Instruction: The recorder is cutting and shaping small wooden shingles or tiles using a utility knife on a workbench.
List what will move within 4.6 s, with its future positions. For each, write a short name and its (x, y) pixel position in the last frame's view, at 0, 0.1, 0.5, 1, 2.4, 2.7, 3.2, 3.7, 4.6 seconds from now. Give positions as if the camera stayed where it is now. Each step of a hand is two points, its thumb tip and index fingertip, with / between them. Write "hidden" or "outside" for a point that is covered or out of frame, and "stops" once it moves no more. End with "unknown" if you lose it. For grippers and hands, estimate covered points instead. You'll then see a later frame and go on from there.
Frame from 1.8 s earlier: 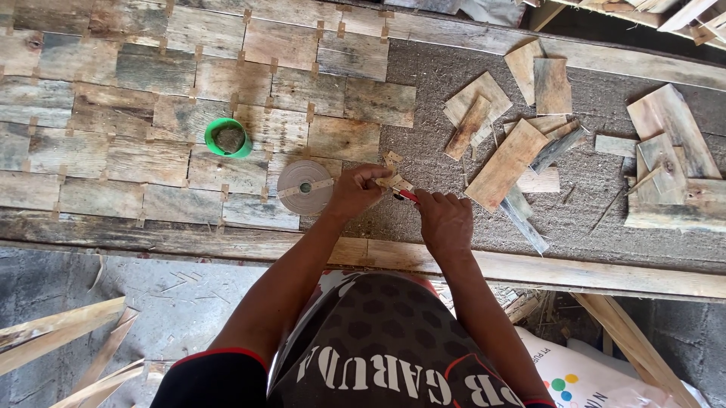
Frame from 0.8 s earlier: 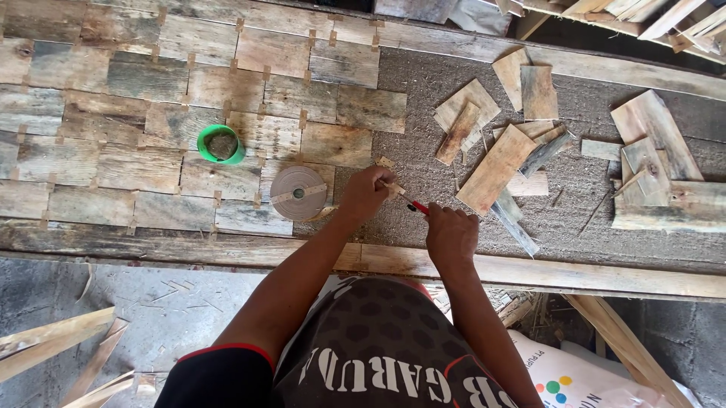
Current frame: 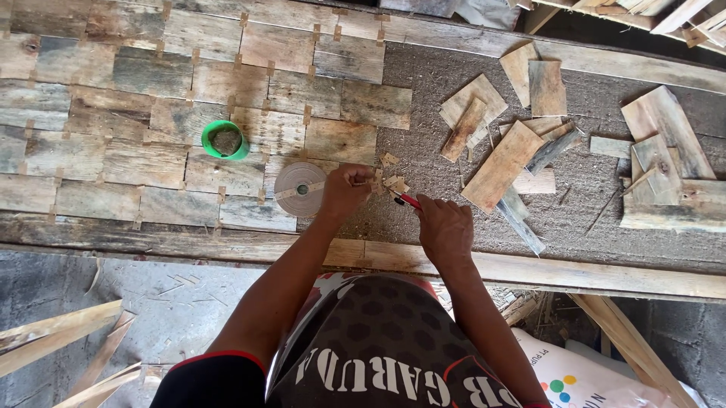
red utility knife: (412, 202) (410, 200) (410, 201) (409, 200) (402, 199) (407, 203) (435, 214) (463, 211) (464, 209)
left hand: (374, 186)/(372, 172) (373, 187)/(369, 176) (372, 185)/(371, 181) (369, 184)/(369, 172) (377, 195)/(384, 175) (381, 197)/(389, 176) (386, 197)/(394, 181) (354, 208)/(355, 179) (307, 230)/(314, 193)
right hand: (416, 210)/(420, 200) (415, 209)/(418, 198) (411, 209)/(416, 197) (411, 207)/(415, 197) (407, 204)/(413, 202) (414, 212)/(418, 211) (438, 221)/(443, 223) (458, 218)/(465, 212) (458, 216)/(467, 208)

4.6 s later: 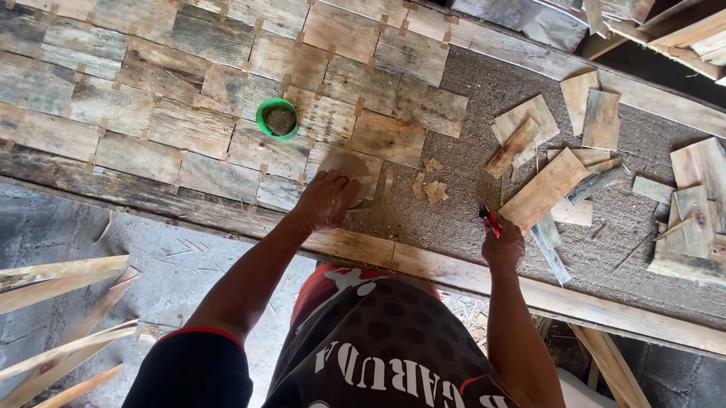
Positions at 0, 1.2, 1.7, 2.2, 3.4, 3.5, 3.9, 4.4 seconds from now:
roll of brown paper tape: (344, 178) (302, 28) (304, 46) (304, 42) (307, 57) stops
small piece of brown tape: hidden hidden (446, 171) (466, 183) (288, 130) (281, 125) (273, 118) (282, 120)
left hand: (340, 218)/(355, 182) (325, 56)/(307, 6) (316, 72)/(311, 34) (336, 61)/(315, 18) (282, 129)/(280, 124) (276, 124)/(272, 121) (260, 115)/(254, 109) (284, 118)/(254, 127)
right hand: (488, 229)/(497, 222) (490, 214)/(496, 201) (445, 174)/(446, 159) (465, 178)/(463, 176) (294, 132)/(296, 132) (287, 125)/(288, 126) (283, 116)/(290, 106) (285, 120)/(298, 110)

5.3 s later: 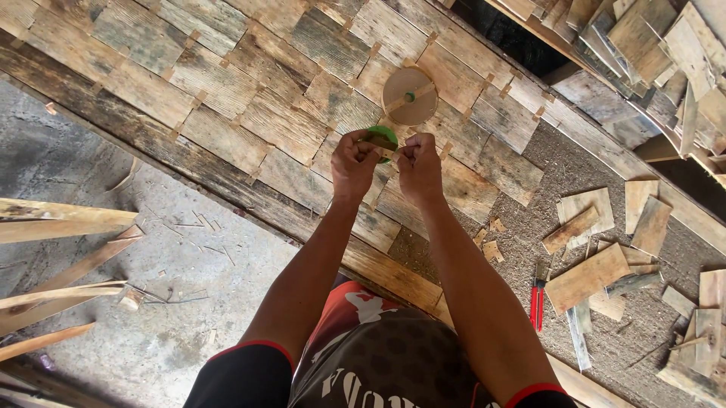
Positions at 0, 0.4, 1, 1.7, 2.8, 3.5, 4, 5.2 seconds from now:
small piece of brown tape: (387, 153) (380, 154) (373, 146) (459, 182) (515, 149) (508, 141) (511, 142) (506, 145)
left hand: (380, 149)/(370, 131) (371, 154)/(364, 132) (366, 149)/(353, 134) (448, 183)/(436, 171) (503, 171)/(510, 153) (491, 178)/(504, 155) (493, 173)/(501, 158) (505, 168)/(507, 152)
right hand: (396, 155)/(409, 143) (405, 162)/(403, 139) (404, 178)/(398, 149) (471, 184)/(467, 186) (519, 149)/(521, 151) (512, 140)/(513, 142) (513, 142)/(521, 141) (505, 143)/(526, 135)

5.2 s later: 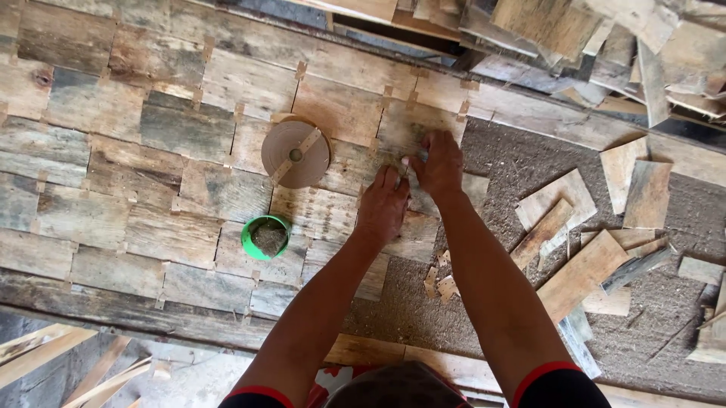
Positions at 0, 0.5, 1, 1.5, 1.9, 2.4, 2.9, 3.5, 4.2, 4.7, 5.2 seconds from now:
small piece of brown tape: hidden hidden hidden hidden hidden (472, 286) (343, 301) (282, 268) (273, 243) (278, 248) (270, 253)
left hand: (407, 199)/(404, 180) (407, 200)/(402, 185) (385, 214)/(392, 204) (340, 356)/(337, 354) (342, 371)/(339, 366) (339, 367)/(337, 359) (335, 306)/(331, 291) (270, 277)/(267, 267) (273, 240)/(238, 235) (256, 245)/(229, 238) (263, 255)/(242, 237)
right hand: (406, 160)/(426, 146) (409, 147)/(428, 145) (433, 135)/(432, 133) (493, 244)/(492, 230) (476, 299)/(469, 282) (465, 286)/(470, 279) (353, 303)/(350, 298) (290, 261)/(294, 249) (277, 246)/(293, 234) (285, 251)/(297, 238) (278, 254)/(284, 236)

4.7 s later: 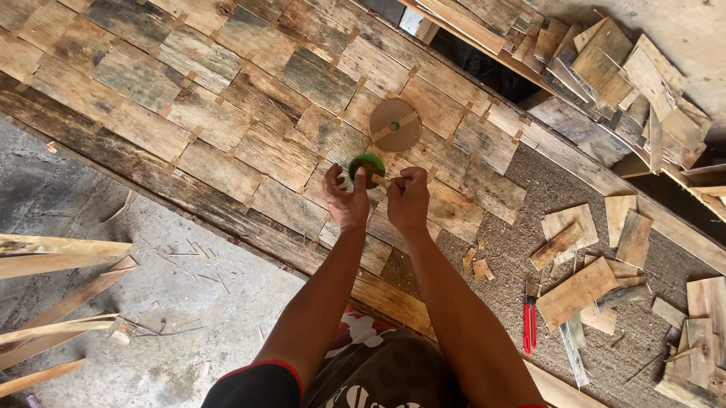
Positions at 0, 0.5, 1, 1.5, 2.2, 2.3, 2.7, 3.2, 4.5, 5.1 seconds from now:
small piece of brown tape: (381, 180) (377, 179) (368, 180) (362, 180) (466, 195) (482, 193) (476, 195) (466, 192) stops
left hand: (367, 171)/(338, 165) (371, 179)/(358, 162) (362, 180)/(350, 164) (356, 181)/(341, 172) (434, 214)/(430, 202) (441, 222)/(442, 208) (454, 210)/(459, 187) stops
right hand: (388, 182)/(402, 174) (386, 180)/(399, 165) (392, 207)/(376, 172) (386, 197)/(388, 176) (470, 193)/(469, 194) (480, 191)/(481, 193) (479, 191)/(481, 195) (468, 187)/(471, 191) (467, 189)/(484, 189) (468, 187)/(480, 188)

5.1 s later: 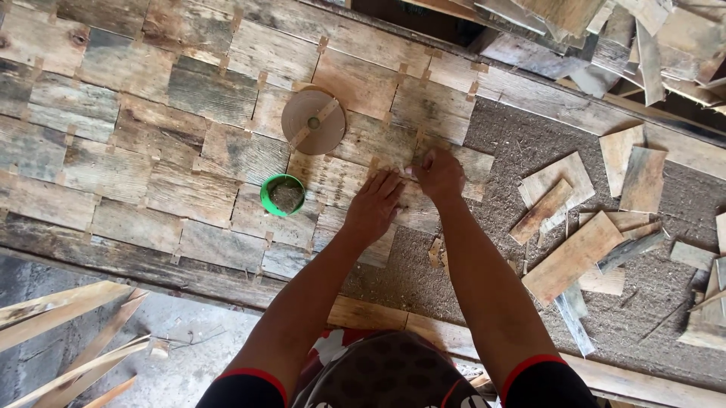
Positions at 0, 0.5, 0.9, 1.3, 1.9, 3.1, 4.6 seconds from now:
left hand: (398, 209)/(401, 179) (399, 208)/(401, 174) (401, 207)/(398, 165) (400, 202)/(400, 160) (338, 307)/(328, 308) unknown
right hand: (412, 170)/(426, 168) (409, 174)/(425, 169) (409, 185)/(424, 167) (435, 211)/(447, 201) (486, 340)/(489, 342) (477, 310)/(481, 301) (497, 318)/(517, 307)

